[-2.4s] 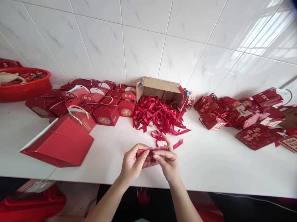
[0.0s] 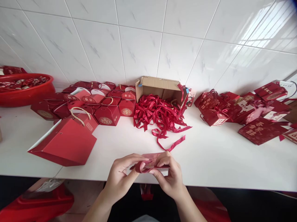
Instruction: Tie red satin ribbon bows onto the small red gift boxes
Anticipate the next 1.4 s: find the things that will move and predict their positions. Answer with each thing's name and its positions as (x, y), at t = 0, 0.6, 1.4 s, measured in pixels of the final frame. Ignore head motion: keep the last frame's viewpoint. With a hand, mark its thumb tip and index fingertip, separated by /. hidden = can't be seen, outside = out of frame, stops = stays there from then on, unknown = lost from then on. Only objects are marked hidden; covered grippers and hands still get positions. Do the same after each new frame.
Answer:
dark red handle strap: (141, 167) (141, 168) (144, 174)
left hand: (144, 164)/(149, 163) (144, 164)/(148, 170) (145, 172)/(151, 173)
right hand: (152, 171)/(158, 170) (151, 171)/(158, 170) (150, 172)/(162, 175)

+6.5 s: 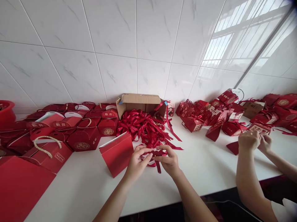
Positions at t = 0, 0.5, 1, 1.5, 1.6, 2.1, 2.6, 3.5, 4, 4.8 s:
plain red gift box: (117, 154) (117, 154) (117, 154) (117, 154) (117, 154) (117, 154) (117, 154) (117, 154) (118, 155) (136, 170)
dark red handle strap: (157, 162) (149, 165) (144, 175) (142, 165) (141, 168) (138, 199) (142, 202) (144, 188) (149, 190) (140, 171)
left hand: (153, 154)/(153, 151) (141, 151)/(141, 152) (143, 161)/(143, 163) (141, 168)/(139, 171) (141, 170)/(140, 173) (142, 197)/(140, 200) (143, 196)/(141, 202) (120, 176)/(115, 180) (110, 154)/(104, 153) (128, 170)/(133, 160)
right hand: (158, 156)/(151, 161) (168, 146)/(165, 142) (147, 165)/(145, 165) (144, 168)/(142, 168) (143, 171)/(140, 173) (140, 202)/(134, 195) (139, 205)/(139, 205) (144, 186)/(143, 189) (148, 187)/(147, 189) (139, 172)/(138, 173)

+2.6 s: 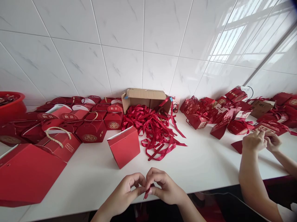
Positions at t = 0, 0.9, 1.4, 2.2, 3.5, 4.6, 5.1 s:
plain red gift box: (124, 147) (124, 147) (125, 146) (142, 162) (142, 171) (139, 186) (145, 182)
dark red handle strap: (148, 191) (150, 179) (154, 181) (147, 163) (142, 166) (134, 174) (138, 183)
left hand: (149, 185)/(147, 191) (127, 167)/(122, 170) (117, 146)/(111, 144) (135, 161)/(140, 152) (142, 172)/(141, 164) (130, 161)/(131, 156) (134, 177)/(146, 170)
right hand: (146, 193)/(145, 193) (150, 177)/(149, 180) (153, 178)/(152, 180) (146, 163)/(145, 164) (146, 163)/(150, 154) (144, 189)/(150, 185) (148, 185)/(154, 183)

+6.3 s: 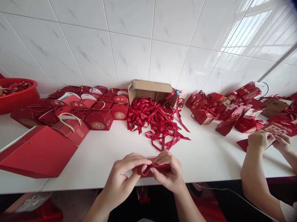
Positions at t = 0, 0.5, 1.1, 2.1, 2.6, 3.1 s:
plain red gift box: (151, 168) (151, 171) (152, 175) (165, 176) (227, 120) (227, 120)
dark red handle strap: (146, 170) (146, 172) (147, 171) (160, 163) hidden hidden
plain red gift box: (41, 152) (41, 152) (41, 152) (41, 152) (41, 152) (120, 156)
left hand: (144, 166)/(152, 165) (143, 168)/(149, 168) (142, 167)/(148, 166) (136, 166)/(126, 146) unknown
right hand: (152, 168)/(158, 167) (152, 170)/(154, 158) (152, 167)/(152, 166) (170, 183)/(169, 164) (195, 152)/(201, 148) (182, 151)/(182, 144)

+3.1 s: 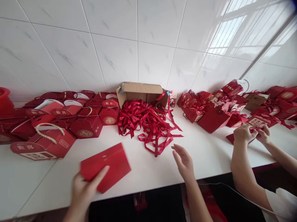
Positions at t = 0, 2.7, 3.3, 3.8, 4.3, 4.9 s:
plain red gift box: (107, 167) (128, 145) stops
tan handle strap: hidden (165, 165) (146, 189) (146, 181) (143, 182) (141, 187)
right hand: (175, 153)/(174, 146) (169, 166)/(168, 155) (151, 174)/(150, 173) (149, 172)/(144, 167) (144, 175)/(143, 171) (143, 180)/(142, 180)

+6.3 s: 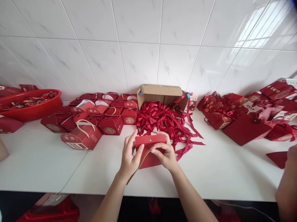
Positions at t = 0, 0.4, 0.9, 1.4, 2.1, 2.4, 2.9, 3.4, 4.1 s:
plain red gift box: (150, 151) (149, 156) (149, 160) (153, 169) (152, 175) (157, 178) (155, 179) (158, 172) (155, 183)
tan handle strap: (140, 165) (141, 161) (140, 172) (134, 162) (147, 186) (147, 181) (145, 181) (151, 197) (155, 197)
left hand: (142, 144)/(140, 133) (142, 147)/(145, 148) (143, 155)/(145, 151) (133, 163)/(136, 163) (151, 180)/(155, 178) (151, 175)/(156, 174) (147, 173)/(151, 173) (154, 194)/(158, 193) (154, 195)/(156, 191)
right hand: (152, 149)/(151, 151) (152, 149)/(151, 150) (153, 149)/(155, 142) (158, 158)/(161, 158) (162, 185)/(163, 182) (163, 186)/(165, 183) (163, 186)/(165, 183) (163, 185)/(166, 184) (163, 183)/(167, 186)

